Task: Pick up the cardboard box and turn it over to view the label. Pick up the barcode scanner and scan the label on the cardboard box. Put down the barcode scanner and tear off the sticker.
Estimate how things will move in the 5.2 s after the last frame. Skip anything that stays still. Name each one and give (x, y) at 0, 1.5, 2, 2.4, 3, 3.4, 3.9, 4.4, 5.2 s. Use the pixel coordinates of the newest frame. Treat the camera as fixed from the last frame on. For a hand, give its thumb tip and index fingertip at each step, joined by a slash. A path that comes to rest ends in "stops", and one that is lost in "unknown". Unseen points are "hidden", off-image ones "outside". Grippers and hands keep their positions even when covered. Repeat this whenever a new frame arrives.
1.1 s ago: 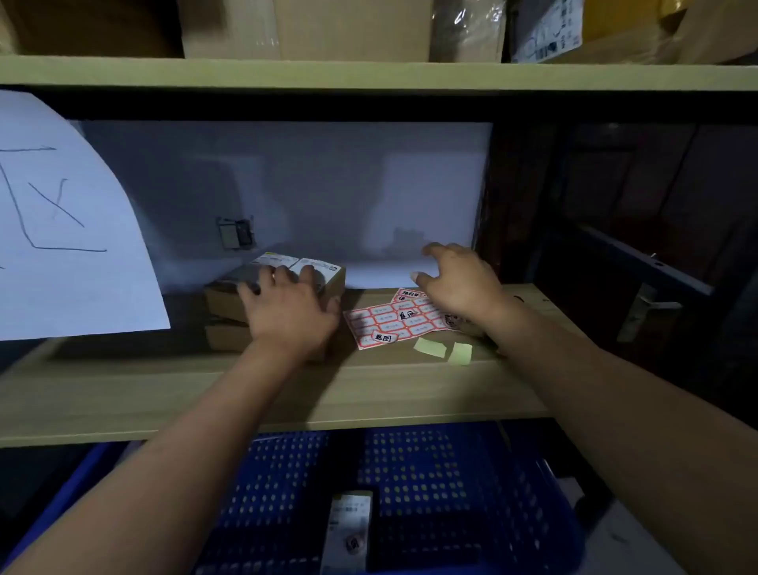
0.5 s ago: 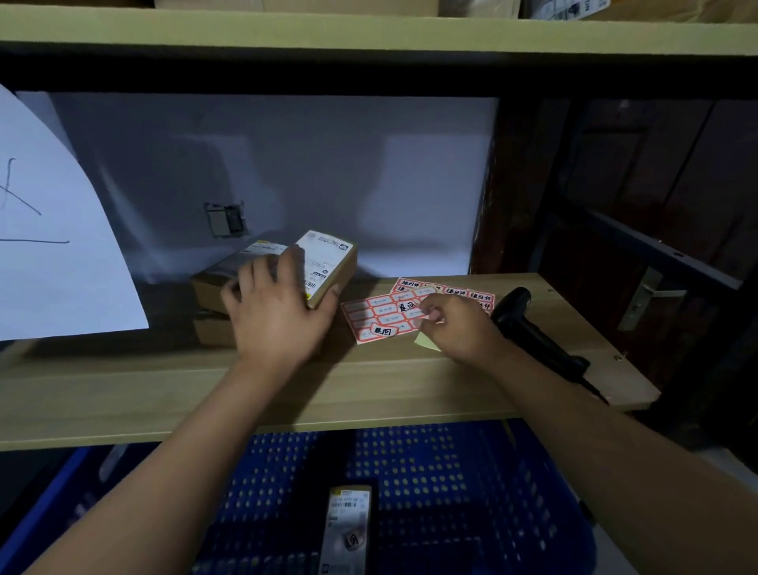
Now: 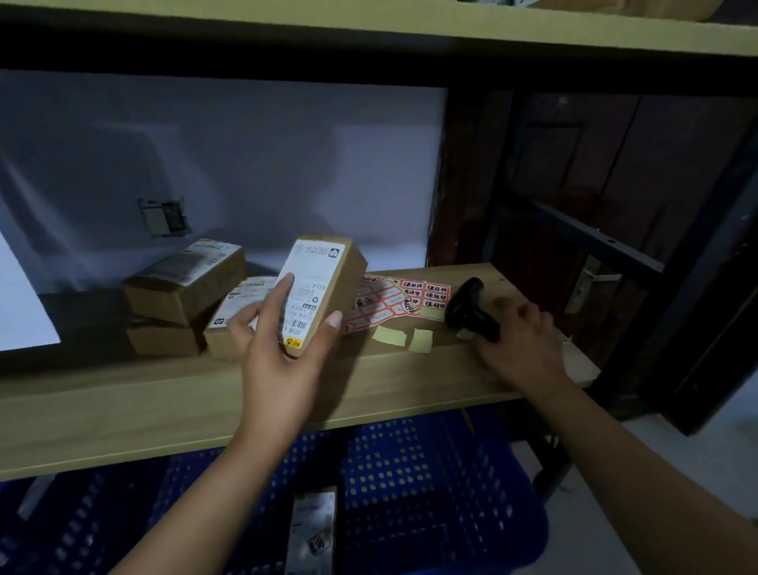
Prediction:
small cardboard box with white shipping label: (320, 294) (351, 327) (327, 295) (312, 298) (308, 300) (305, 304) (292, 308) (308, 311) (293, 325)
black handheld barcode scanner: (480, 315) (412, 295) (448, 269) (401, 292) (399, 295) (403, 295) (480, 287) (486, 295) (477, 296)
left hand: (336, 322)/(296, 278) (329, 257)/(309, 226) (323, 319)/(310, 297) (310, 318)/(298, 302) (306, 320)/(293, 302) (304, 324)/(291, 306) (282, 321)/(283, 313) (298, 322)/(303, 317) (282, 339)/(280, 327)
right hand: (472, 335)/(498, 306) (369, 340)/(373, 294) (422, 255)/(424, 292) (375, 289)/(392, 328) (377, 289)/(394, 328) (383, 292)/(393, 319) (463, 303)/(480, 283) (467, 311)/(493, 281) (413, 301)/(410, 301)

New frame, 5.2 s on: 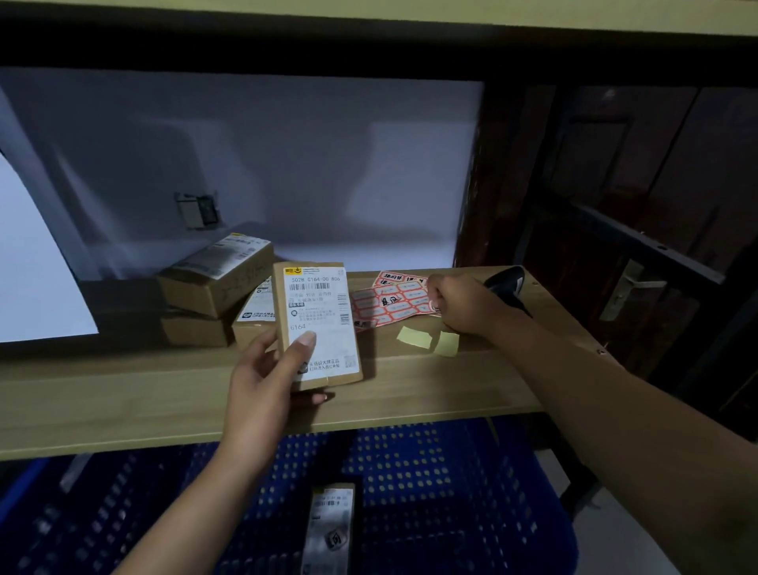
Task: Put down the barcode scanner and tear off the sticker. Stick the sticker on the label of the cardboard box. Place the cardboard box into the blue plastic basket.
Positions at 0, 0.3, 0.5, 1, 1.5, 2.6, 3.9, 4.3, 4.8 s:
small cardboard box with white shipping label: (317, 325) (336, 326) (341, 327) (340, 312) (335, 317) (317, 320) (329, 341) (313, 488) (331, 491)
red-bordered sticker with black writing: hidden hidden (441, 297) (366, 323) (346, 347) (342, 335) (336, 360) (292, 509) (314, 494)
left hand: (306, 339)/(305, 326) (322, 339)/(319, 326) (327, 340)/(325, 325) (334, 327)/(303, 294) (325, 331)/(307, 284) (300, 329)/(276, 297) (327, 369)/(320, 327) (270, 501)/(306, 490) (301, 483)/(310, 476)
right hand: (439, 304)/(436, 303) (438, 313)/(430, 289) (448, 289)/(448, 285) (370, 324)/(364, 317) (359, 345)/(355, 303) (349, 335)/(346, 328) (335, 352)/(357, 329) (343, 499)/(355, 434) (345, 491)/(359, 477)

